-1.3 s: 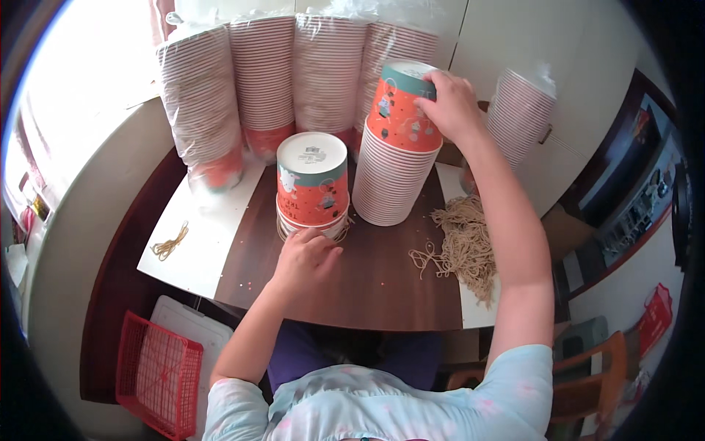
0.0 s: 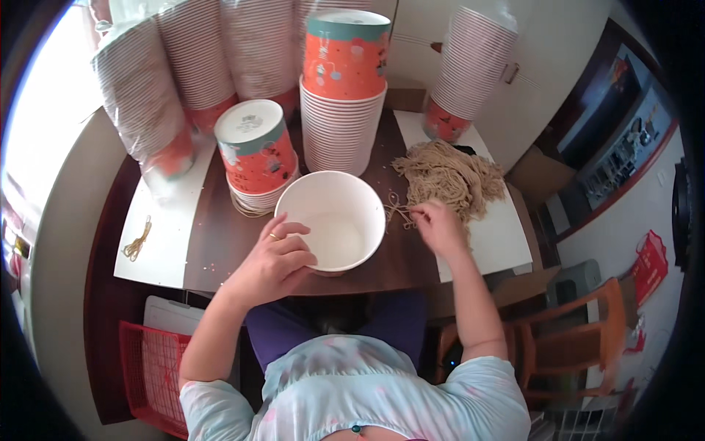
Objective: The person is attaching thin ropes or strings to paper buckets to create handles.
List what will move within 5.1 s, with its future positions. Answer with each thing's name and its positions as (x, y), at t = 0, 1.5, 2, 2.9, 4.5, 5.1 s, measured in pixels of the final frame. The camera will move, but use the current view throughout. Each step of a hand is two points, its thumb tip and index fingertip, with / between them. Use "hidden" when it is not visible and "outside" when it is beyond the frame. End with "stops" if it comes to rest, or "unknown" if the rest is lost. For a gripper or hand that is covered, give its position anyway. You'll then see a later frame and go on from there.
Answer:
orange paper bucket with teal band: (331, 222) (323, 223) (323, 223) (323, 223) (322, 224) (308, 209)
thin tan string: (400, 209) (385, 266) (401, 268) (380, 270) (300, 243) (302, 262)
left hand: (306, 269)/(312, 262) (354, 285)/(360, 287) (350, 296)/(352, 299) (331, 310)/(332, 306) (271, 253)/(272, 252) (292, 275)/(295, 255)
right hand: (412, 216)/(413, 213) (408, 245)/(403, 239) (355, 314)/(341, 274) (348, 302)/(344, 297) (315, 267)/(306, 223) (317, 282)/(321, 279)

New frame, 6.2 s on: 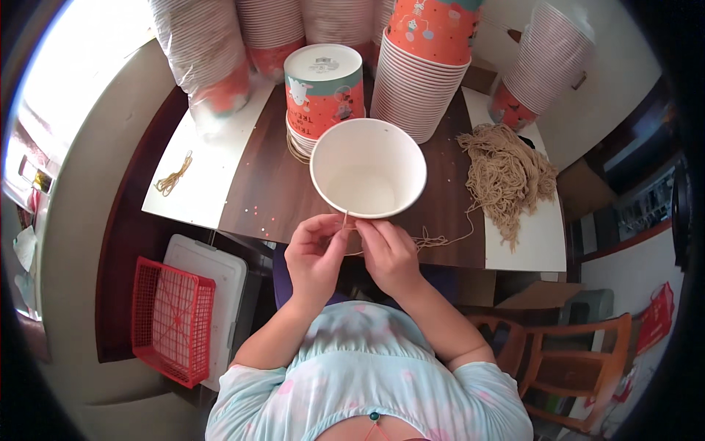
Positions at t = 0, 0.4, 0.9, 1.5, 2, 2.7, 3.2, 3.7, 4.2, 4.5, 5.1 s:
orange paper bucket with teal band: (368, 170) (331, 168) (368, 170) (373, 170) (362, 159) (350, 162) (399, 191) (406, 189) (411, 187) stops
thin tan string: (346, 226) (334, 225) (347, 221) (354, 221) (362, 226) (375, 274) (382, 201) (384, 192) (399, 190) (393, 194) (399, 186)
thin tan string: (433, 240) (433, 240) (433, 240) (433, 240) (378, 246) (348, 293) (322, 306) stops
left hand: (342, 230)/(334, 216) (327, 228)/(322, 227) (334, 231)/(331, 227) (347, 230)/(346, 223) (350, 240)/(350, 235) (361, 341)/(365, 339) (313, 186)/(315, 199) (365, 195)/(367, 213) (376, 187)/(385, 205) (379, 194)/(377, 206) (380, 182)/(379, 189)
right hand: (367, 234)/(360, 222) (342, 232)/(323, 224) (358, 221)/(342, 214) (365, 219)/(349, 215) (378, 204)/(368, 210) (379, 214)/(376, 209) (451, 233)/(424, 179) (406, 185)/(403, 173) (384, 201)/(377, 192) (388, 203)/(382, 195) (396, 189)/(396, 184)

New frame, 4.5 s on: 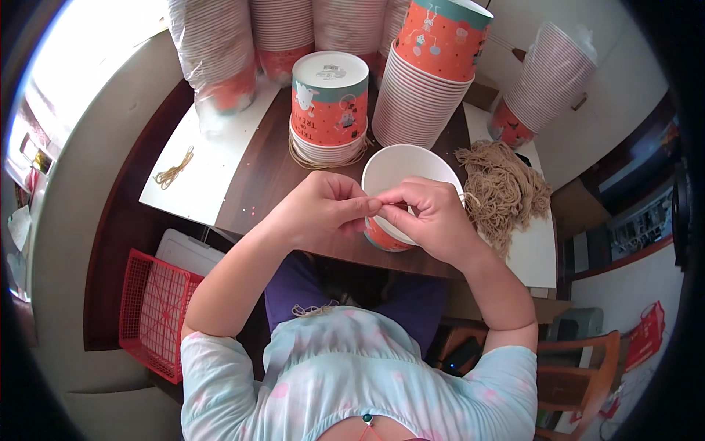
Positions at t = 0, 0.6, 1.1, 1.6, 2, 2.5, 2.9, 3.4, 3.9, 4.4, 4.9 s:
orange paper bucket with teal band: (409, 196) (411, 197) (410, 199) (407, 199) (409, 200) (406, 202) (399, 198) (396, 202) (395, 211) (376, 192) (323, 174)
thin tan string: (390, 203) (394, 196) (393, 189) (360, 196) (356, 199) (340, 210) (354, 200) (360, 206) (363, 226) (354, 238) (314, 216)
left hand: (377, 202)/(373, 214) (379, 191)/(377, 197) (354, 179)/(352, 184) (349, 197)/(352, 187) (354, 204)/(356, 194) (311, 210)/(317, 209) (368, 197)/(368, 200) (361, 219)/(364, 226) (354, 236)/(354, 236) (352, 249)/(348, 243) (322, 233)/(318, 233)
right hand: (385, 211)/(379, 203) (394, 198)/(394, 194) (387, 192)/(384, 187) (373, 194)/(371, 192) (367, 198)/(364, 194) (394, 257)/(391, 227) (381, 227)/(384, 220) (388, 200)/(398, 189) (377, 259)/(383, 254) (372, 257)/(374, 249) (337, 234)/(329, 221)

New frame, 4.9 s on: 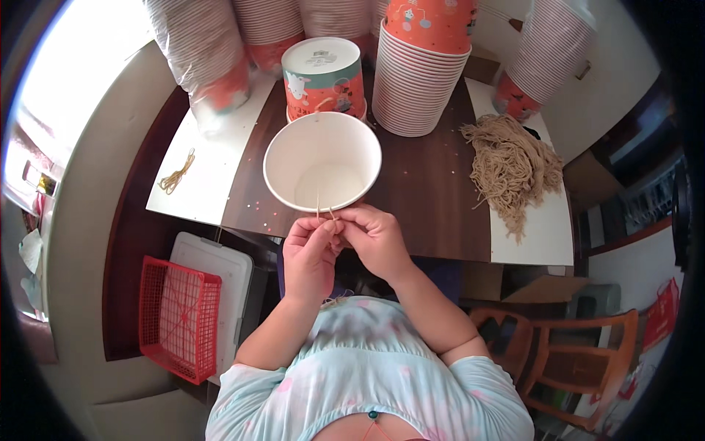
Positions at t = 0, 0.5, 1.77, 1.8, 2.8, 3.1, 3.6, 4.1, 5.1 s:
orange paper bucket with teal band: (323, 162) (326, 160) (326, 164) (330, 166) (369, 158) (305, 136) (318, 65) (327, 91) (327, 91)
thin tan string: (319, 205) (326, 197) (321, 200) (327, 206) (357, 171) (310, 245) (326, 157) stops
thin tan string: (335, 300) (335, 300) (335, 300) (335, 300) (335, 300) (335, 300) (335, 300) (347, 287) (476, 208)
left hand: (326, 223)/(323, 223) (325, 228)/(320, 226) (327, 229)/(329, 228) (328, 226)/(330, 226) (313, 234)/(311, 237) (235, 183)/(261, 148) (313, 97)/(277, 60) (320, 283)/(327, 270) (498, 134)/(491, 115)
right hand: (342, 222)/(334, 210) (347, 216)/(335, 215) (345, 215)/(339, 213) (346, 219)/(345, 212) (390, 133)/(394, 104) (389, 156)/(362, 107) (354, 97)/(365, 51) (355, 292)/(354, 273) (484, 70)/(467, 65)

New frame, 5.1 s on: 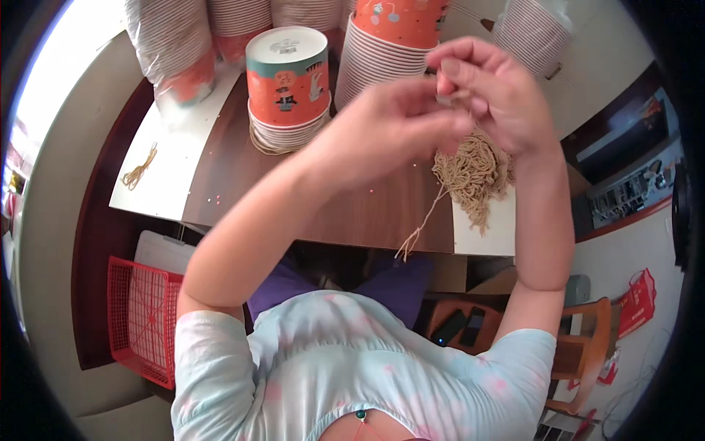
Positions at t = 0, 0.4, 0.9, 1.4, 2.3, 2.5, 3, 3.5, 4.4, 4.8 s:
orange paper bucket with teal band: (399, 20) (399, 20) (399, 20) (399, 20) (399, 20) (399, 20) (399, 20) (399, 20) (338, 145) (350, 165)
thin tan string: (438, 196) (458, 168) (440, 169) (441, 157) (290, 93) (327, 165) (374, 193) (422, 116) (426, 198) (450, 188)
left hand: (461, 122)/(455, 105) outside (451, 113)/(448, 107) (483, 23)/(474, 29) (296, 5)/(297, 20) (388, 117)/(379, 118) (367, 192)/(374, 182) (388, 0)/outside (342, 197)/(340, 175) (356, 226)/(365, 211)
right hand: (449, 60)/(433, 55) (502, 52)/(487, 47) (443, 53)/(436, 56) outside (481, 120)/(489, 123) (437, 115)/(419, 84) (389, 188)/(386, 188) outside (453, 182)/(448, 173) (474, 164)/(463, 155)

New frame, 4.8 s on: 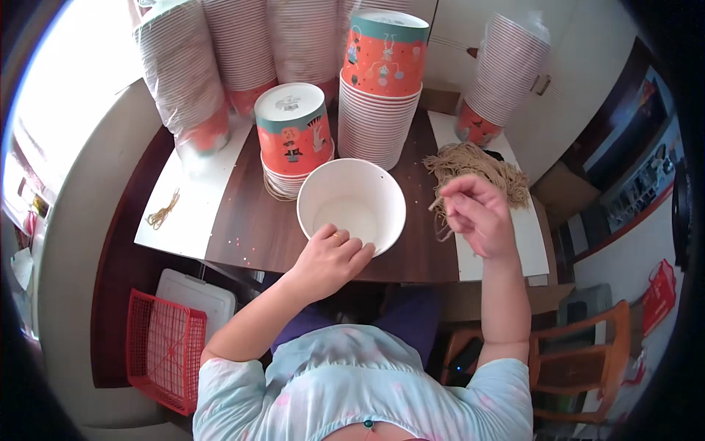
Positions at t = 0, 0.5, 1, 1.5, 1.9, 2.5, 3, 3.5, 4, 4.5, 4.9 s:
orange paper bucket with teal band: (351, 208) (354, 207) (354, 207) (354, 207) (354, 215) (391, 235) (389, 237) (395, 240) (393, 221) (383, 211) (381, 213)
thin tan string: (439, 220) (391, 218) (386, 251) (394, 243) (412, 256) (353, 220) (346, 221) (346, 227) (333, 225) (351, 247) (338, 264)
left hand: (359, 262)/(366, 248) (383, 238)/(384, 232) (378, 257)/(379, 254) (370, 260)/(375, 246) (368, 175)/(378, 153) (339, 227)/(338, 216) (334, 219)/(338, 214) (340, 226)/(345, 219) (309, 219)/(314, 220) (346, 228)/(338, 229) (334, 236)/(340, 233)
right hand: (456, 195)/(445, 189) (414, 207)/(404, 202) (400, 253)/(397, 246) (397, 243)/(395, 238) (403, 213)/(402, 213) (358, 218)/(358, 223) (354, 218)/(356, 223) (353, 223)/(355, 230) (382, 282)/(386, 252) (355, 262)/(360, 260) (352, 262)/(352, 250)

